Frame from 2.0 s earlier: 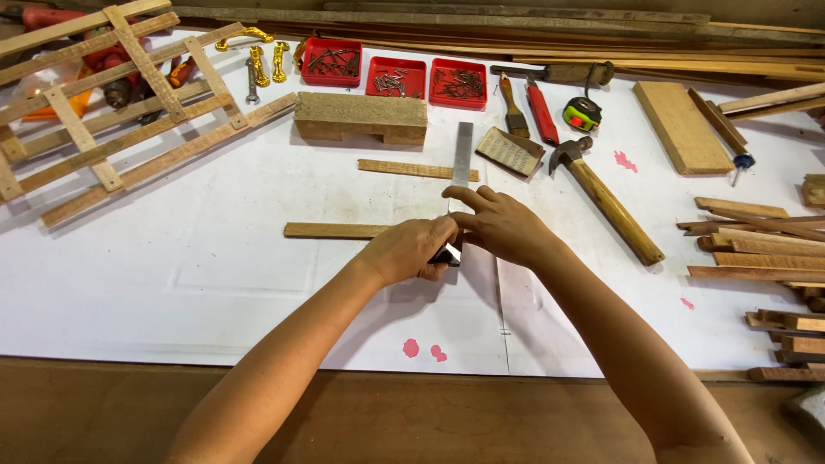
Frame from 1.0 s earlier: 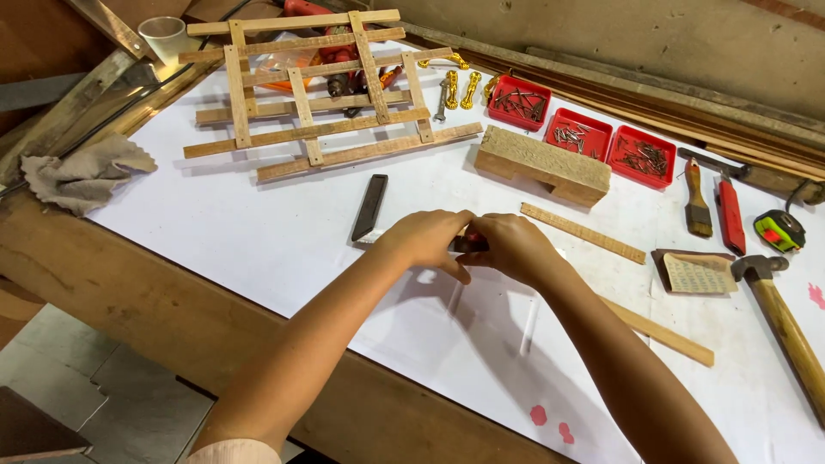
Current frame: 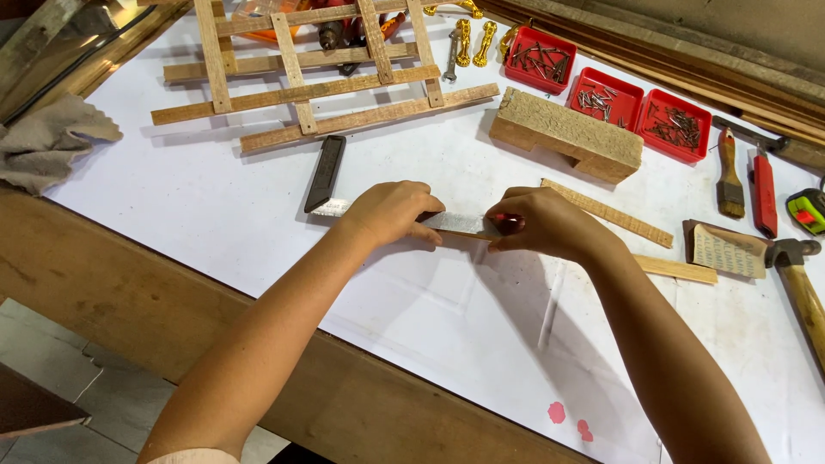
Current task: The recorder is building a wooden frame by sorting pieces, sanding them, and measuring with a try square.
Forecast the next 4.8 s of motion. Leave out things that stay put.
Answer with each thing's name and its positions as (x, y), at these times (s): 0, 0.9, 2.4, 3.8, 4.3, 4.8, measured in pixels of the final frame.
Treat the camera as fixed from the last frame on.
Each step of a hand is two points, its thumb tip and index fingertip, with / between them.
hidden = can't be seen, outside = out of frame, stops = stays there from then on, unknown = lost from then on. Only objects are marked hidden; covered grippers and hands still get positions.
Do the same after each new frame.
metal try square with black handle: (384, 214) (355, 212) (382, 218) (405, 214) stops
long thin wooden strip: (565, 254) (568, 253) (576, 257) (598, 255) stops
red pencil: (505, 220) (504, 220) (523, 230) (554, 225) stops
left hand: (438, 252)/(436, 213) (433, 245)/(445, 217) (431, 244)/(445, 219) (458, 241)/(471, 218) stops
right hand: (493, 249)/(489, 223) (493, 249)/(484, 219) (513, 259)/(500, 219) (538, 252)/(532, 224) stops

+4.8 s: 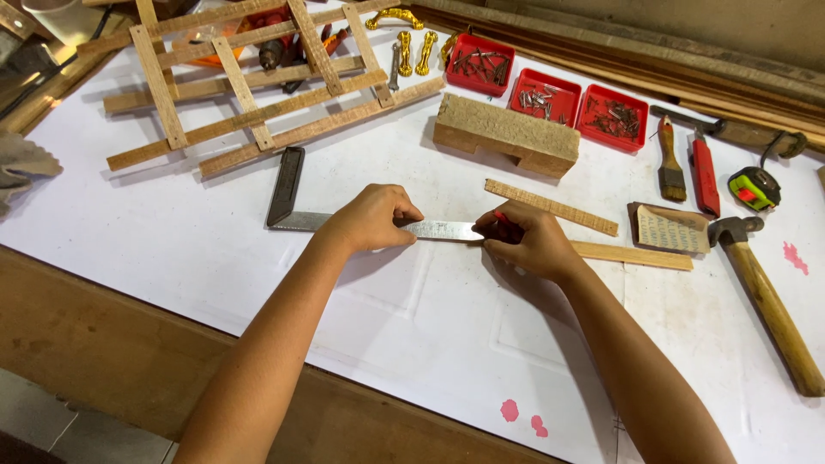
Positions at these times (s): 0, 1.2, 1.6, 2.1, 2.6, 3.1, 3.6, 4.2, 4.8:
metal try square with black handle: (357, 224) (358, 216) (359, 217) (356, 219) (357, 216) (357, 217) (357, 216) (402, 223) (478, 229)
red pencil: (499, 222) (501, 221) (500, 221) (502, 219) (522, 215) (512, 218) (518, 214) (530, 206) (500, 211)
left hand: (411, 242)/(420, 222) (412, 236)/(421, 219) (414, 238)/(424, 220) (421, 242)/(418, 224) (474, 248)/(478, 223) (473, 248)/(478, 229) (472, 247)/(477, 226) (515, 201)/(499, 180) (498, 183)/(492, 175)
right hand: (489, 245)/(482, 226) (486, 247)/(477, 217) (485, 245)/(478, 217) (487, 246)/(480, 213) (510, 212)/(500, 223) (495, 226)/(497, 229) (501, 219)/(497, 221) (521, 203)/(504, 224) (484, 221)/(477, 224)

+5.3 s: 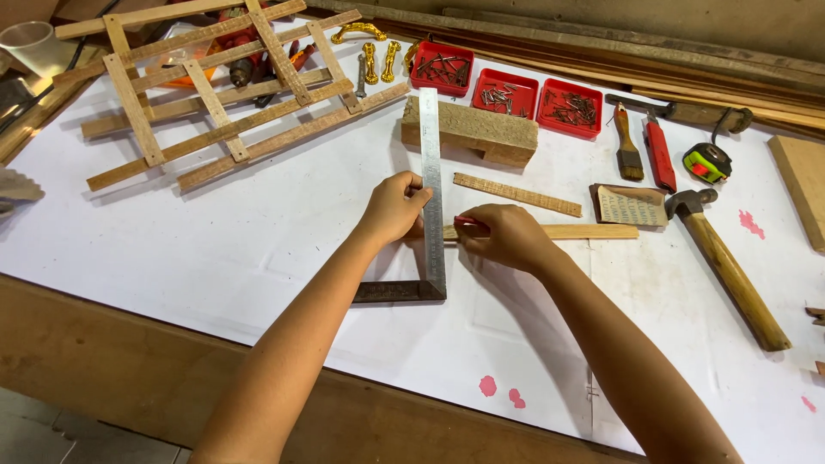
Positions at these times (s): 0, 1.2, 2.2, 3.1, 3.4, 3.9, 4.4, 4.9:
metal try square with black handle: (433, 213) (402, 203) (387, 186) (386, 187) (388, 185) (387, 185) (379, 185) (373, 184)
long thin wooden strip: (511, 232) (475, 233) (456, 219) (455, 221) (458, 221) (456, 217) stops
red pencil: (468, 222) (434, 218) (418, 203) (416, 204) (415, 205) (422, 180) (437, 181) (439, 179)
left hand: (431, 191)/(427, 194) (418, 290)/(407, 229) (385, 253)/(387, 232) (392, 250)/(382, 232) (388, 254)/(382, 232) (394, 252)/(387, 232) (386, 247)/(378, 226) (379, 245)/(378, 228)
right hand: (463, 237)/(462, 223) (433, 241)/(432, 227) (414, 230)/(417, 216) (412, 229)/(410, 217) (409, 232)/(412, 217) (407, 199)/(400, 209) (430, 169)/(421, 202) (426, 173)/(421, 192)

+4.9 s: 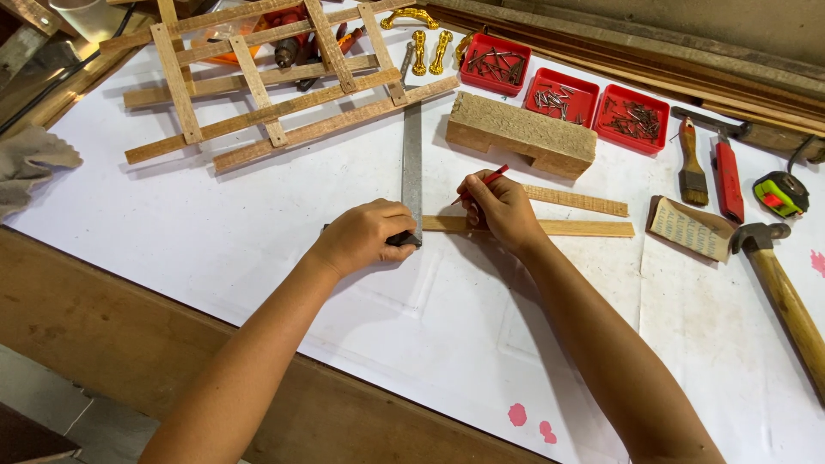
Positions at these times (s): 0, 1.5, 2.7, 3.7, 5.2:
red pencil: (482, 184) (450, 197) (449, 192) (452, 198) (455, 197)
right hand: (470, 176)/(461, 196) (434, 206)/(435, 212) (437, 197)/(439, 202) (440, 203)/(439, 208) (443, 201)/(443, 208)

